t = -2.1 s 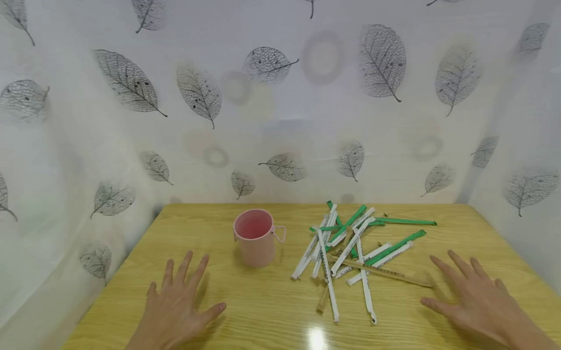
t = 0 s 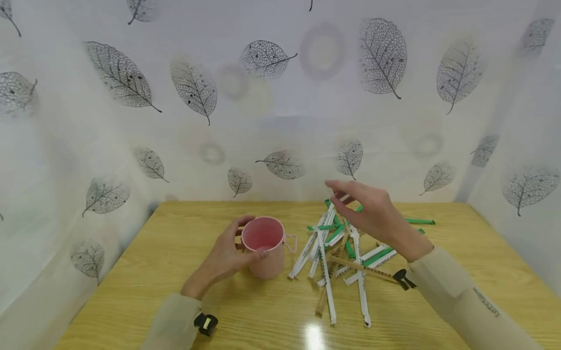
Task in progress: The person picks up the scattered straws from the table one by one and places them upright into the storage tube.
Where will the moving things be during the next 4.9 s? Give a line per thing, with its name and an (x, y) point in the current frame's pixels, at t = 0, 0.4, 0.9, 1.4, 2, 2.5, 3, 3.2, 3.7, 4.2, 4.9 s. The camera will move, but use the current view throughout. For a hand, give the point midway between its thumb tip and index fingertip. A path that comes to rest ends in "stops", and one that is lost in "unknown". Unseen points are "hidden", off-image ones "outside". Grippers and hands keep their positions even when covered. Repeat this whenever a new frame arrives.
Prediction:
white wrapped straw: (345, 220) (302, 191) (276, 196) (280, 220) (278, 223) (263, 220) stops
white wrapped straw: (327, 276) (327, 276) (327, 276) (327, 276) (327, 276) (327, 276) (326, 271) (325, 270) (324, 250) (323, 222) (293, 186)
right hand: (328, 195) (304, 164) (276, 173) (276, 197) (281, 202) (318, 268) (330, 301) (328, 297) (315, 253) (316, 193) (298, 165)

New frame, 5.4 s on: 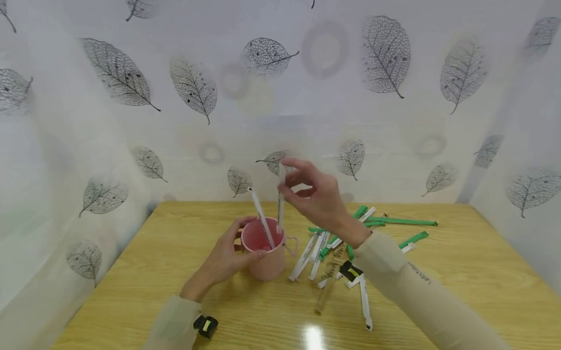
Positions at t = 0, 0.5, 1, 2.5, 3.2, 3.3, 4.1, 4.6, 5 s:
white wrapped straw: (281, 198) (280, 221) (280, 225) (262, 218) stops
brown wrapped straw: hidden hidden hidden (368, 264) (337, 212) (329, 203) (280, 200) (279, 216) (278, 219)
right hand: (281, 178) (278, 198) (281, 200) (335, 253) (330, 179) (327, 171) (280, 169) (273, 193) (272, 199)

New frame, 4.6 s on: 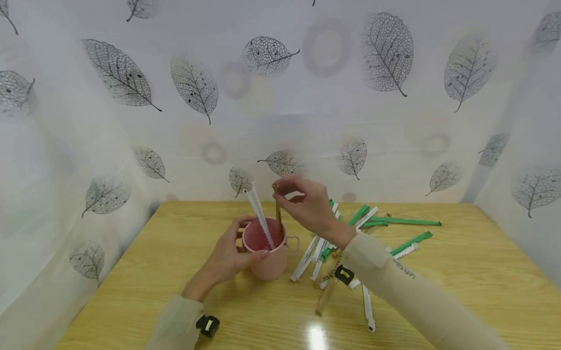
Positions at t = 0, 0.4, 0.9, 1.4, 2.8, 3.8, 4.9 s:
brown wrapped straw: (279, 217) (278, 219) (265, 214) stops
brown wrapped straw: (331, 281) (331, 281) (331, 281) (328, 289) (341, 271) (333, 208) (278, 203)
right hand: (274, 193) (273, 199) (292, 204) (320, 284) (321, 269) (332, 179) (274, 176)

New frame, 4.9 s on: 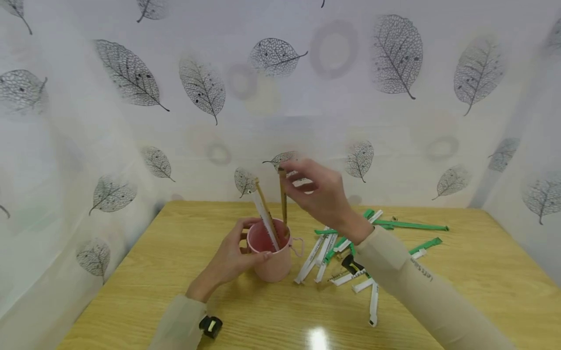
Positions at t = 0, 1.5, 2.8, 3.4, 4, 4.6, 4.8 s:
brown wrapped straw: (284, 204) (276, 217) stops
white wrapped straw: (370, 221) (370, 221) (363, 232) (350, 217) (335, 205) (301, 191) (292, 191)
right hand: (281, 177) (288, 201) (342, 252) (335, 214) (335, 183) (310, 155) (298, 161)

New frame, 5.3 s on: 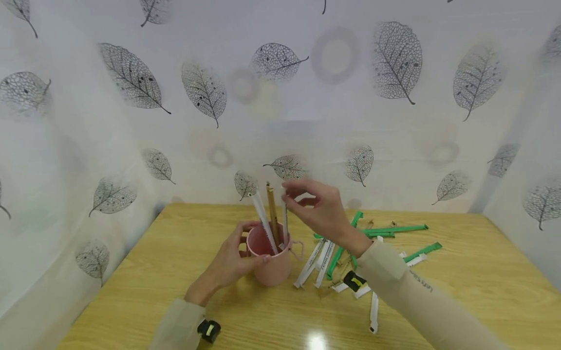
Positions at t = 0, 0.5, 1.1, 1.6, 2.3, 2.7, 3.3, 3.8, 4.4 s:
green wrapped straw: (339, 250) (339, 250) (339, 250) (339, 250) (343, 246) (345, 239) (336, 232) (332, 221) (301, 199)
right hand: (283, 195) (284, 208) (301, 202) (354, 204) (357, 212) (355, 200) (341, 195) (336, 186) (308, 158)

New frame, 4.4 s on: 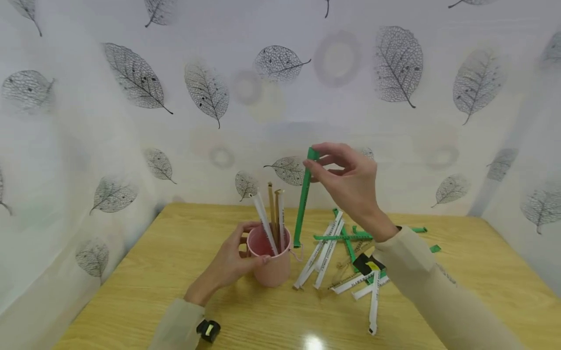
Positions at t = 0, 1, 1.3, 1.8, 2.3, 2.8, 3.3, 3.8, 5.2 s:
green wrapped straw: (304, 198) (288, 209) (286, 220) (286, 227) stops
green wrapped straw: (352, 237) (352, 237) (352, 237) (352, 237) (352, 237) (351, 237) (353, 234) (353, 218) (299, 189)
right hand: (310, 159) (287, 179) (285, 194) (286, 208) (308, 209) (322, 238) (321, 234) (325, 208) (297, 159)

